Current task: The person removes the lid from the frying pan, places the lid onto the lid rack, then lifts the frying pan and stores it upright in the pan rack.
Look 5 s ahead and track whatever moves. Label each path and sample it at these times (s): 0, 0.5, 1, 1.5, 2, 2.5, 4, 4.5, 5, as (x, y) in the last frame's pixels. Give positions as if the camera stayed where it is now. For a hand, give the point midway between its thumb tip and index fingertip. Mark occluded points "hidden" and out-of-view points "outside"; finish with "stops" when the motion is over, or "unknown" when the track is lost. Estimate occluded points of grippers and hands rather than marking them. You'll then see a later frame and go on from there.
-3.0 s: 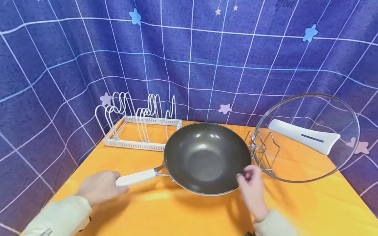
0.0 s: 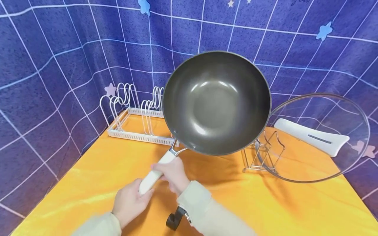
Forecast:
white frying pan with dark interior: (215, 106) (221, 90) (223, 72) (209, 63) (203, 57) (206, 56) (208, 47) (231, 51) (213, 51)
left hand: (147, 190) (166, 173) (180, 160) (178, 161) (185, 163) (182, 161) (173, 152) (175, 154) (173, 162)
right hand: (151, 165) (168, 150) (176, 138) (171, 140) (172, 140) (171, 145) unknown

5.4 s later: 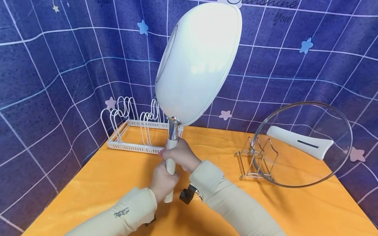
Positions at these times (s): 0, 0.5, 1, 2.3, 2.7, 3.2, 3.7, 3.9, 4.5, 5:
white frying pan with dark interior: (196, 67) (200, 69) (189, 69) (169, 72) (166, 75) (164, 76) (156, 78) (157, 80) (159, 83) (163, 82)
left hand: (172, 170) (170, 172) (168, 170) (163, 170) stops
right hand: (161, 153) (161, 155) (156, 154) (148, 153) stops

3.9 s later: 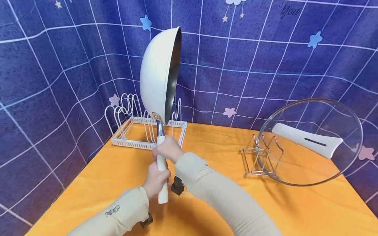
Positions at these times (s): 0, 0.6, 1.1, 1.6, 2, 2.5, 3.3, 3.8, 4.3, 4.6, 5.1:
white frying pan with dark interior: (160, 77) (163, 80) (167, 78) (168, 82) (169, 83) (174, 87) (177, 93) (177, 95) (177, 95) (178, 94) (176, 98)
left hand: (166, 170) (166, 171) (167, 170) (166, 174) (166, 174) (166, 174) (167, 176) (166, 176) stops
right hand: (152, 152) (153, 153) (152, 151) (152, 156) (151, 159) (152, 160) (154, 161) (153, 162) (154, 163) stops

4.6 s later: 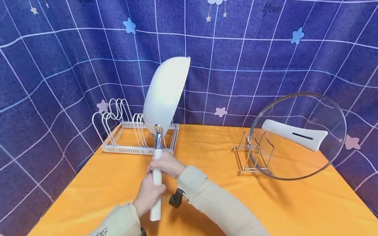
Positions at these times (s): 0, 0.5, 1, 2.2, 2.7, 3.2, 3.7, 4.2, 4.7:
white frying pan with dark interior: (165, 96) (164, 100) (165, 102) (165, 111) (168, 112) (171, 114) (178, 117) stops
left hand: (159, 180) (159, 183) (160, 184) (163, 188) (165, 187) (167, 187) stops
right hand: (144, 168) (145, 170) (145, 170) (149, 174) (152, 173) (151, 175) (156, 174) (156, 174) (159, 173)

